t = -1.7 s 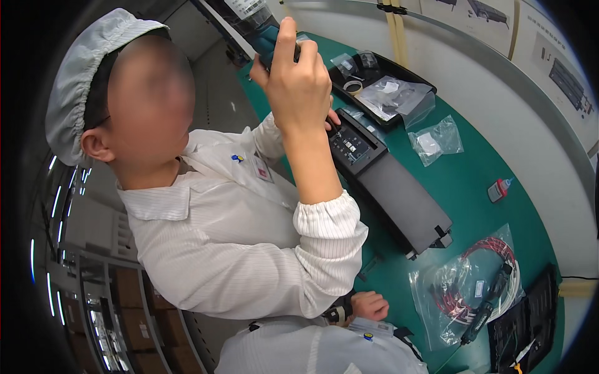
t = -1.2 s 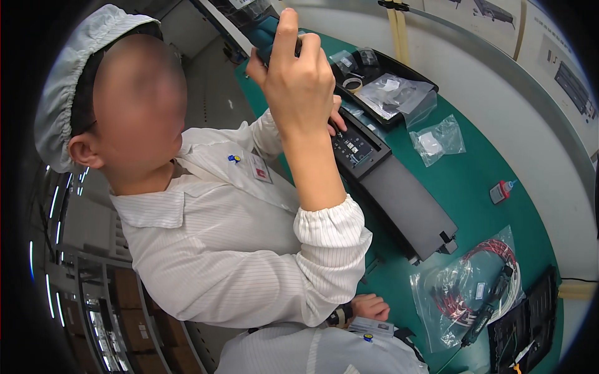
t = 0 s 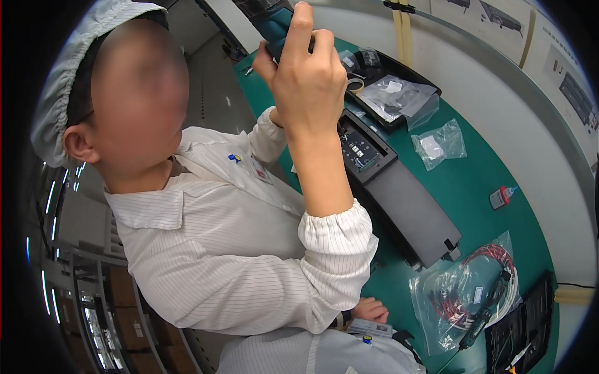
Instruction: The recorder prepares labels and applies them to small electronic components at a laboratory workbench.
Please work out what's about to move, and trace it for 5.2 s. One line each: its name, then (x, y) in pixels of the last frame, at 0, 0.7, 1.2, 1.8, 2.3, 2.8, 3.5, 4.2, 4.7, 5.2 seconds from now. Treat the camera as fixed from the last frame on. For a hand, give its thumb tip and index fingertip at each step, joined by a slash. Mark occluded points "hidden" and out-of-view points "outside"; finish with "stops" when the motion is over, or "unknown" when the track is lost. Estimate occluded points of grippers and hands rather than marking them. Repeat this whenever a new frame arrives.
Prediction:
left hand: (96, 87)/(151, 47) (126, 80)/(147, 58) (315, 219)/(326, 218) (403, 290)/(408, 299) (421, 283)/(431, 282) (403, 281)/(410, 275) (386, 294)/(382, 296) stops
right hand: (257, 46)/(300, 7) (236, 42)/(283, 1) (381, 304)/(374, 308) outside (461, 372)/outside (458, 372)/outside (454, 373)/outside (456, 370)/(451, 372) (456, 371)/(451, 373) (448, 370)/(448, 371)

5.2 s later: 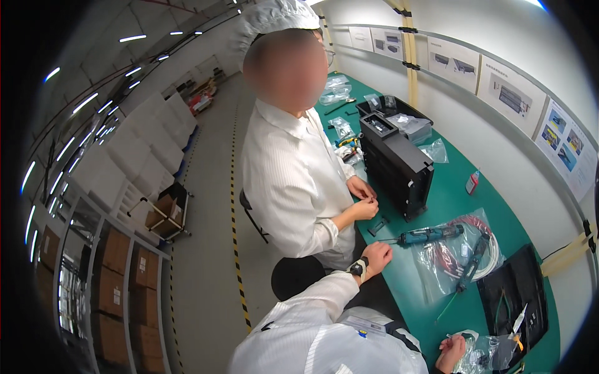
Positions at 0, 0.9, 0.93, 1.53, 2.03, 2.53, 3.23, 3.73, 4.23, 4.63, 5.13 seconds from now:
small silver metal pin: hidden (362, 321) (352, 322) (230, 301) (219, 257) (238, 220) (276, 209) (303, 188) (321, 158) (319, 163) (325, 158)
left hand: (391, 251)/(387, 252) (334, 328)/(337, 323) (330, 328)/(333, 323) (234, 331)/(237, 331) (231, 328)/(232, 329) (224, 267)/(224, 271) (264, 208)/(265, 211) (303, 165)/(306, 167) (329, 132)/(332, 131) (336, 131)/(341, 129) (337, 132)/(341, 130)
right hand: (449, 340)/(449, 342) (371, 321)/(368, 322) (362, 321)/(359, 322) (232, 305)/(233, 306) (221, 254)/(222, 256) (240, 218)/(240, 220) (278, 210)/(277, 211) (305, 190)/(305, 190) (323, 160)/(323, 160) (319, 166)/(319, 165) (325, 160)/(324, 161)

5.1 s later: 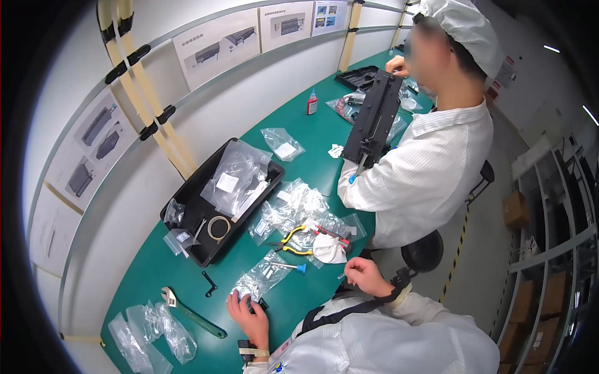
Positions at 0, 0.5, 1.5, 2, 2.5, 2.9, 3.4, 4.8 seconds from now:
right hand: (347, 271)/(346, 273) (346, 259)/(346, 261) (340, 255)/(340, 257) (339, 255)/(339, 256) (339, 255)/(339, 257) (340, 254)/(340, 255) (341, 257)/(342, 259) (343, 248)/(344, 249)

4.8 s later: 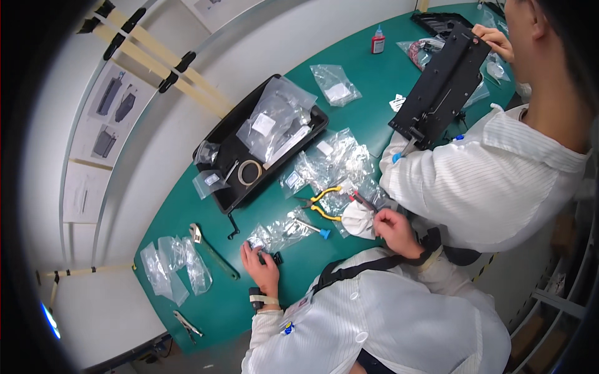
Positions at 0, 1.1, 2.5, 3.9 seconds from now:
left hand: (262, 254)/(260, 248) (258, 265)/(256, 260) (302, 274)/(303, 270) (300, 275)/(300, 272)
right hand: (375, 224)/(375, 225) (381, 227)/(382, 227) (362, 246)/(362, 246) (358, 247)/(358, 247)

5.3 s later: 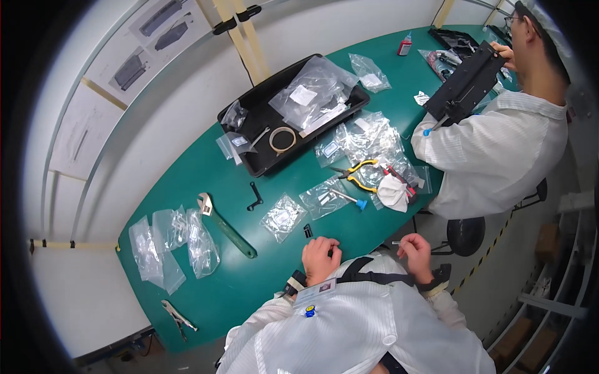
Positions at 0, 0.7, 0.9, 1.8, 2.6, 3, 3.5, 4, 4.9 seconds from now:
small silver metal pin: (396, 243) (390, 232) (390, 234) (377, 224) hidden hidden (375, 219) (375, 219) (434, 247)
left hand: (335, 247)/(336, 245) (337, 245)/(337, 244) (337, 245)/(337, 243) (329, 251)/(330, 249) (332, 255)/(333, 252) (329, 259)/(329, 254) (323, 255)/(324, 252) (327, 250)/(327, 247) (330, 244)/(332, 242)
right hand: (403, 242)/(402, 244) (399, 230)/(398, 231) (398, 231)/(397, 232) (385, 221)/(383, 223) (389, 220)/(387, 221) (385, 220)/(383, 222) (382, 217)/(380, 219) (382, 216)/(380, 218) (438, 249)/(436, 250)

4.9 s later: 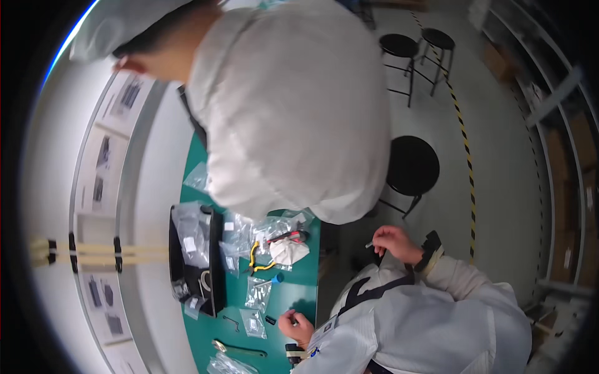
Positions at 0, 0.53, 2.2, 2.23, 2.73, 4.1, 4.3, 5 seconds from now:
small silver metal pin: (369, 245) (477, 201) hidden hidden hidden hidden hidden hidden
left hand: (295, 312)/(295, 311) (406, 222)/(402, 221) (409, 148)/(410, 150) (412, 147)/(413, 151) (336, 141)/(331, 148) (139, 93)/(128, 104) (137, 90)/(128, 102) (277, 129)/(268, 142)
right hand: (374, 243)/(373, 244) (483, 200)/(481, 201) (326, 43)/(328, 43) (320, 43)/(322, 44) (215, 113)/(205, 116) (283, 65)/(284, 66) (292, 63)/(294, 63) (291, 64)/(294, 65)

